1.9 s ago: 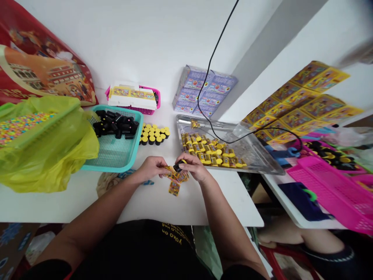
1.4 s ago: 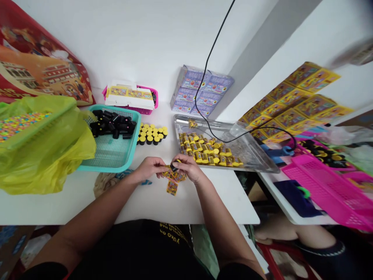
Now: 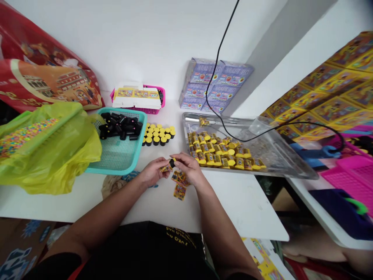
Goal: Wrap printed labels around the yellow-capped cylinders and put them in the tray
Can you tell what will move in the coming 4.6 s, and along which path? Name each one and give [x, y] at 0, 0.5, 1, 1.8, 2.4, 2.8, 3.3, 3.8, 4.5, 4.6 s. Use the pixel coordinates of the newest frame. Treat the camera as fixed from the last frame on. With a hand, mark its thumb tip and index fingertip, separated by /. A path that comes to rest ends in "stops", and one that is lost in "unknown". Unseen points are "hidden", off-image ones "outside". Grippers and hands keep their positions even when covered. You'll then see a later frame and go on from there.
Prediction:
yellow-capped black cylinder: [173, 163] [172, 161] [169, 162] [165, 162] stops
printed yellow label sleeve: [166, 168] [165, 164] [166, 161] [165, 159] [163, 159] [165, 162] [166, 159] stops
left hand: [170, 160]/[166, 164] [166, 156]/[166, 162] [165, 154]/[166, 160] [163, 154]/[166, 157] [163, 154]/[166, 157] [166, 157]/[168, 160] [164, 153]/[167, 157] [164, 154]/[166, 159] stops
right hand: [174, 162]/[170, 158] [170, 165]/[172, 159] [166, 165]/[168, 159] [165, 167]/[165, 157] [165, 167]/[164, 161] [163, 169]/[166, 159] [166, 165]/[167, 154] [167, 165]/[163, 160] stops

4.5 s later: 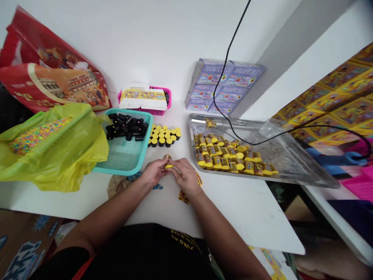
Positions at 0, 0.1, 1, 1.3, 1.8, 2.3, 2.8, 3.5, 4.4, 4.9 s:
left hand: [168, 155]/[169, 160] [169, 156]/[170, 160] [171, 157]/[171, 163] [169, 156]/[167, 161] [170, 157]/[170, 162] [170, 156]/[170, 159] [169, 156]/[170, 158] [169, 155]/[173, 157] [176, 164]/[174, 165] [172, 158]/[174, 161]
right hand: [170, 168]/[167, 161] [171, 167]/[167, 162] [172, 167]/[168, 164] [171, 167]/[168, 160] [175, 167]/[171, 167] [173, 166]/[171, 162] [173, 166]/[169, 161] [173, 167]/[173, 161] [169, 172]/[172, 162] [171, 168]/[173, 156]

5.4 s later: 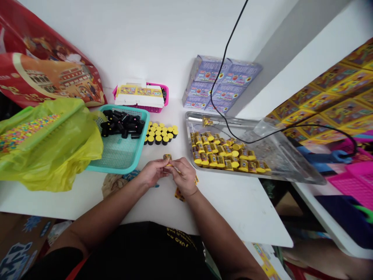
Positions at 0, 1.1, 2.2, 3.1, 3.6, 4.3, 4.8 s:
yellow-capped black cylinder: [168, 162] [168, 163] [166, 164] [167, 168] [201, 157] stops
printed yellow label sleeve: [168, 159] [167, 161] [165, 165] [167, 168] [201, 156] stops
right hand: [169, 166]/[167, 163] [168, 163]/[165, 158] [169, 162]/[165, 157] [165, 171]/[165, 161] [197, 152]/[202, 151] [195, 122]/[200, 119] [226, 135]/[227, 135]

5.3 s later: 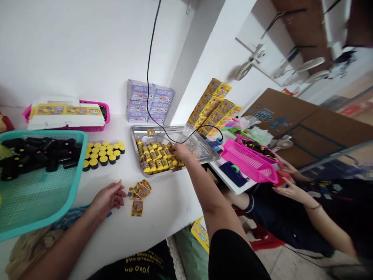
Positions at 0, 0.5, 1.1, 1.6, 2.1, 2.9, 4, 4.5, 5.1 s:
yellow-capped black cylinder: [122, 149] [122, 149] [122, 149] [122, 149] [122, 149] [122, 149] [122, 149] [122, 149] [128, 181]
printed yellow label sleeve: hidden hidden hidden hidden hidden [142, 188] [120, 186] [116, 182] [121, 189]
left hand: [123, 181]/[123, 188] [125, 182]/[124, 189] [124, 187]/[122, 193] [138, 187]/[135, 188] [129, 191]/[127, 190] [123, 201]/[120, 197] [119, 182]/[119, 190] [120, 182]/[114, 186] [125, 190]/[122, 190]
right hand: [173, 153]/[172, 152] [183, 143]/[182, 145] [149, 184]/[150, 189] [148, 184]/[149, 189] [141, 191]/[144, 188] [149, 184]/[149, 189] [125, 176]/[128, 178] [123, 152]/[121, 147] [128, 179]/[126, 175]

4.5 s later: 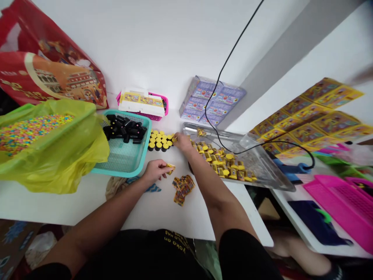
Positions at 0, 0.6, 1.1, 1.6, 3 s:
yellow-capped black cylinder: [174, 140] [182, 169] stops
printed yellow label sleeve: [170, 166] [175, 174] [173, 175] [172, 178] [173, 178]
left hand: [173, 168]/[167, 169] [179, 177]/[174, 175] [178, 175]/[174, 173] [177, 171]/[173, 173] [178, 171]/[173, 173]
right hand: [174, 143]/[173, 138] [183, 168]/[180, 164] [180, 169]/[181, 165] stops

